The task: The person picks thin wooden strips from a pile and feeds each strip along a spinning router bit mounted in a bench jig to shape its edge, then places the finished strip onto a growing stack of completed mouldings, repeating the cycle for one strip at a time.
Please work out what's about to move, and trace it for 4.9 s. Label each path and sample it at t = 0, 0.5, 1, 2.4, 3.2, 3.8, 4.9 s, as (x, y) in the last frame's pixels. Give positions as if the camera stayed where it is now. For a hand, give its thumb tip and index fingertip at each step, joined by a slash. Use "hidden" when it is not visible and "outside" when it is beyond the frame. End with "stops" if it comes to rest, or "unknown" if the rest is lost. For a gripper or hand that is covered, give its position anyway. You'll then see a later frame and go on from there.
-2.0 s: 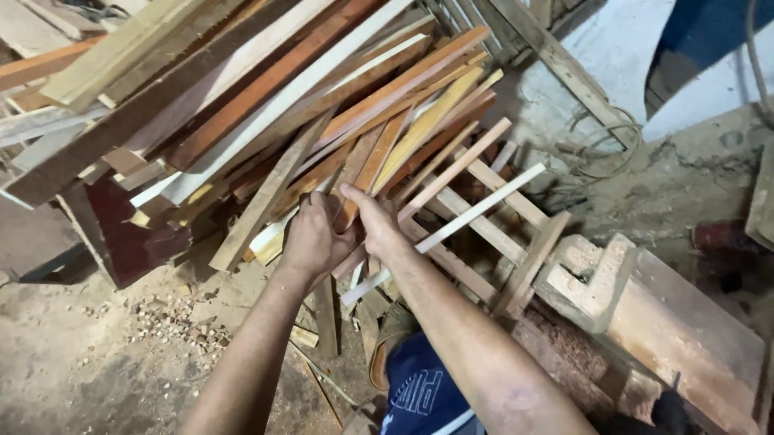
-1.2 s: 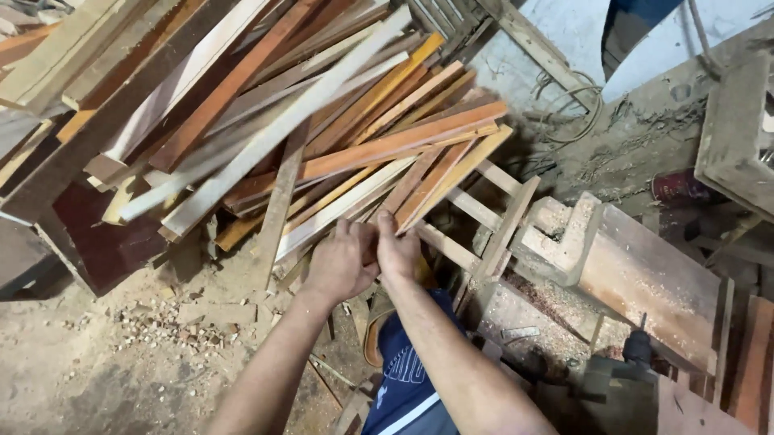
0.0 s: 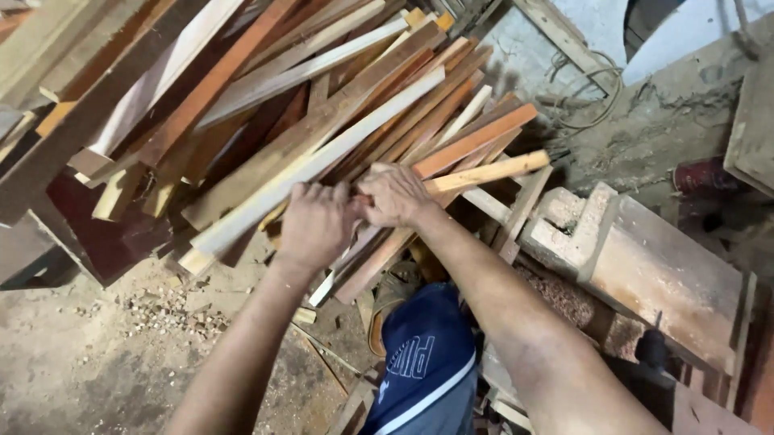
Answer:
reddish-orange wooden strip: (441, 158) (455, 195) (417, 194) (430, 199) (430, 199) hidden hidden
cream wooden strip: (317, 163) (326, 180) (325, 185) (391, 195) (400, 192) hidden hidden
knotty yellow wooden strip: (447, 182) (456, 182) (464, 181) (482, 185) stops
peach and brown wooden strips: hidden hidden hidden hidden (409, 101) (472, 174) hidden
left hand: (357, 207)/(344, 194) (378, 282)/(348, 245) (329, 205)/(271, 164) (318, 245)/(310, 222) (338, 166)/(313, 135) (442, 215)/(438, 186) (399, 196)/(377, 163)
right hand: (360, 204)/(376, 203) (383, 224)/(407, 231) (410, 173)/(445, 164) (376, 166)/(435, 152) (356, 141)/(360, 164) (457, 162)/(460, 175) (408, 168)/(419, 169)

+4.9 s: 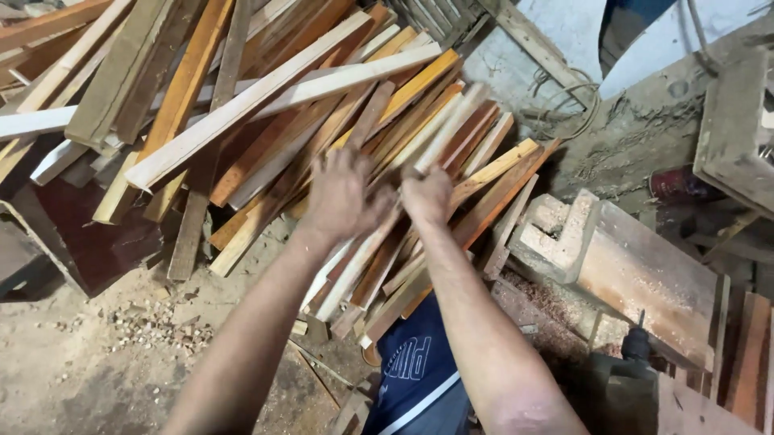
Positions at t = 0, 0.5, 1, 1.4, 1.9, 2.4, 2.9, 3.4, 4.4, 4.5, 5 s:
thin white wooden strip: hidden (445, 208) (445, 208) (445, 208) (445, 208) (426, 221) (524, 203) (710, 270) outside outside outside
thick white wooden strip: (327, 82) (327, 89) (416, 152) (408, 162) (416, 200) (402, 183) stops
pale pink wooden strip: (250, 100) (244, 94) (335, 137) (352, 177) (385, 173) (365, 181) (365, 181) (365, 181) (365, 181) (365, 181) hidden
dark brown wooden strip: (212, 133) (212, 133) (291, 185) (333, 153) (314, 186) (314, 186) (314, 186) (314, 186) hidden hidden hidden
left hand: (392, 197)/(370, 167) (300, 111)/(285, 84) (325, 167)/(265, 135) (354, 144)/(347, 125) (393, 198)/(372, 168) (408, 228)/(393, 200) (447, 270)/(422, 247) (518, 231)/(522, 210) (634, 298)/(646, 291) (635, 298)/(650, 291) (649, 302)/(661, 294)
right hand: (400, 171)/(410, 173) (397, 170)/(409, 154) (376, 159)/(394, 173) (382, 172)/(391, 185) (393, 190)/(420, 205) (431, 199)/(439, 206) (471, 203)/(482, 181) (572, 252)/(557, 235) (680, 323)/(693, 308) (673, 323)/(687, 308) (676, 323)/(688, 313)

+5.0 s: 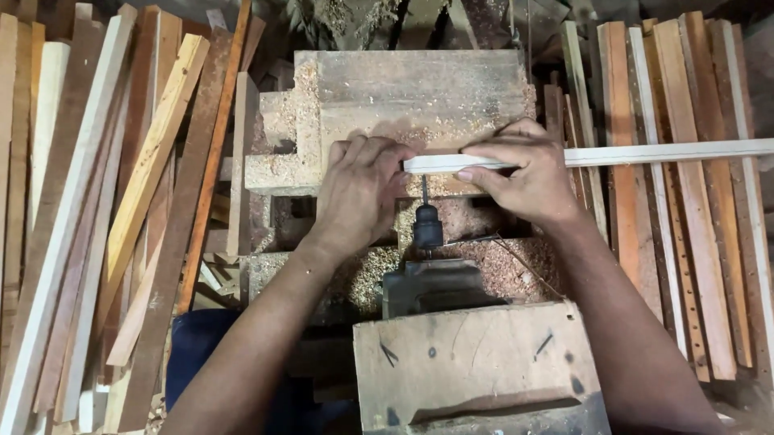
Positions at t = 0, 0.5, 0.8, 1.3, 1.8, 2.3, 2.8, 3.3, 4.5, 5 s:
thin white wooden strip: (590, 156) (584, 159) (585, 153) (579, 158) (554, 154) (554, 160) (538, 153) (535, 158) (505, 156) (497, 155)
left hand: (404, 176)/(410, 157) (411, 180)/(412, 163) (406, 179)/(406, 155) (404, 178)/(399, 164) (387, 180)/(378, 159) (383, 183)/(379, 168) (397, 178)/(388, 158) stops
right hand: (463, 172)/(466, 152) (463, 174)/(464, 156) (452, 170)/(451, 154) (450, 175)/(449, 158) (473, 171)/(478, 151) (467, 177)/(475, 158) (453, 172)/(460, 153) (449, 176)/(455, 157) (452, 172)/(457, 153) (456, 171)/(463, 144)

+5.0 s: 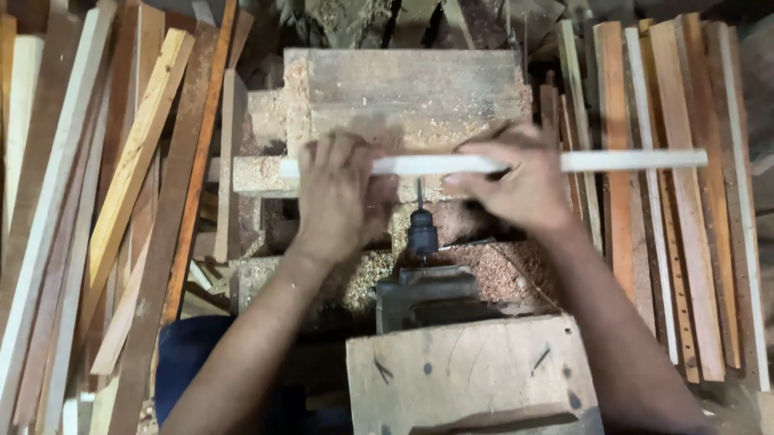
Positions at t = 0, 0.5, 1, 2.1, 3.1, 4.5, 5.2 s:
thin white wooden strip: (493, 163) (479, 168) (458, 163) (435, 168) (413, 174) (369, 167) (345, 168)
left hand: (391, 183)/(382, 164) (366, 184)/(363, 168) (394, 178)/(386, 159) (362, 184)/(362, 165) (391, 186)/(385, 167) (387, 183)/(380, 161) (387, 180)/(382, 161)
right hand: (451, 175)/(458, 148) (462, 178)/(474, 157) (445, 177)/(454, 158) (461, 179)/(472, 158) (439, 182)/(451, 161) (459, 176)/(469, 156) (458, 174)/(467, 154)

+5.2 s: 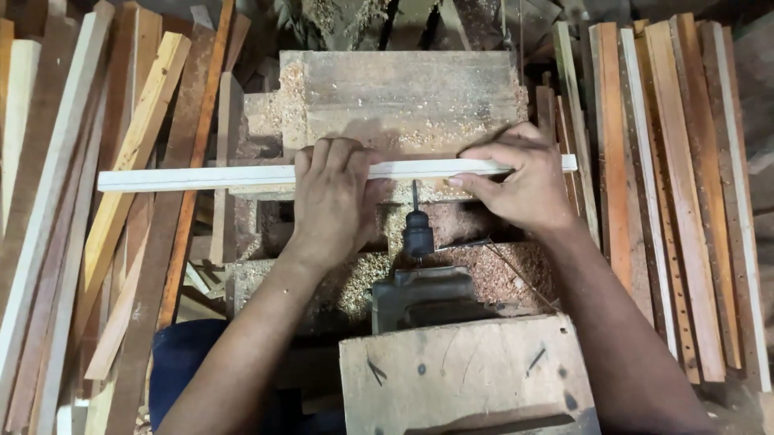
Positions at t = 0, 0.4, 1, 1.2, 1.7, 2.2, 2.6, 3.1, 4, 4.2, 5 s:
thin white wooden strip: (339, 173) (335, 174) (314, 177) (311, 178) (294, 176) (275, 172) (266, 180) (247, 178) (223, 180) (225, 181) (209, 180)
right hand: (452, 178)/(461, 157) (450, 181)/(461, 160) (446, 180)/(457, 160) (450, 182)/(460, 163) (453, 180)/(462, 160) (450, 178)/(456, 156) (446, 180)/(453, 158) (445, 176)/(449, 157) (437, 178)/(439, 159) stops

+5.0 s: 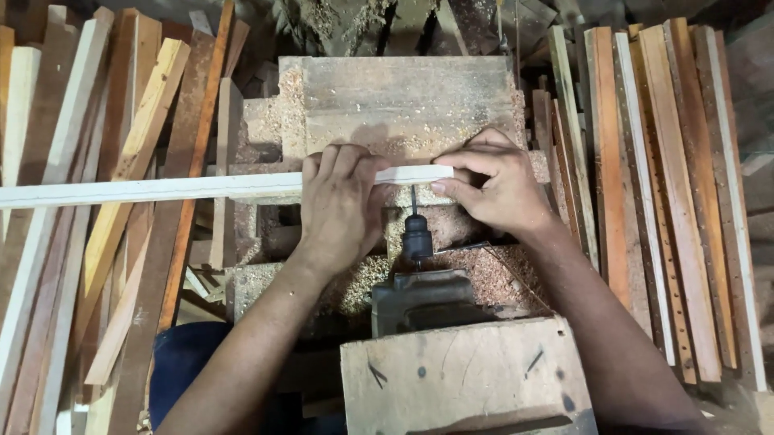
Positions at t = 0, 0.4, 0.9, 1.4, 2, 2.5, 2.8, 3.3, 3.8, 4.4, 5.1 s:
thin white wooden strip: (212, 186) (205, 189) (196, 187) (198, 191) (249, 171) (429, 125) (617, 136) (614, 161) (631, 112) stops
left hand: (390, 187)/(384, 171) (380, 190)/(375, 171) (390, 190)/(385, 169) (386, 191)/(386, 176) (298, 179)/(306, 157) (486, 196)/(494, 173) (629, 223)/(644, 181) (650, 264)/(645, 219) (437, 146)/(401, 60) (180, 319)/(153, 315) (121, 328)/(55, 322)
right hand: (439, 183)/(439, 165) (442, 177)/(442, 160) (432, 184)/(427, 163) (433, 188)/(430, 168) (494, 172)/(503, 130) (594, 264)/(590, 231) (663, 277)/(676, 252) (634, 288)/(665, 280) (565, 224)/(572, 183) (172, 288)/(147, 260) (169, 262)/(152, 227)

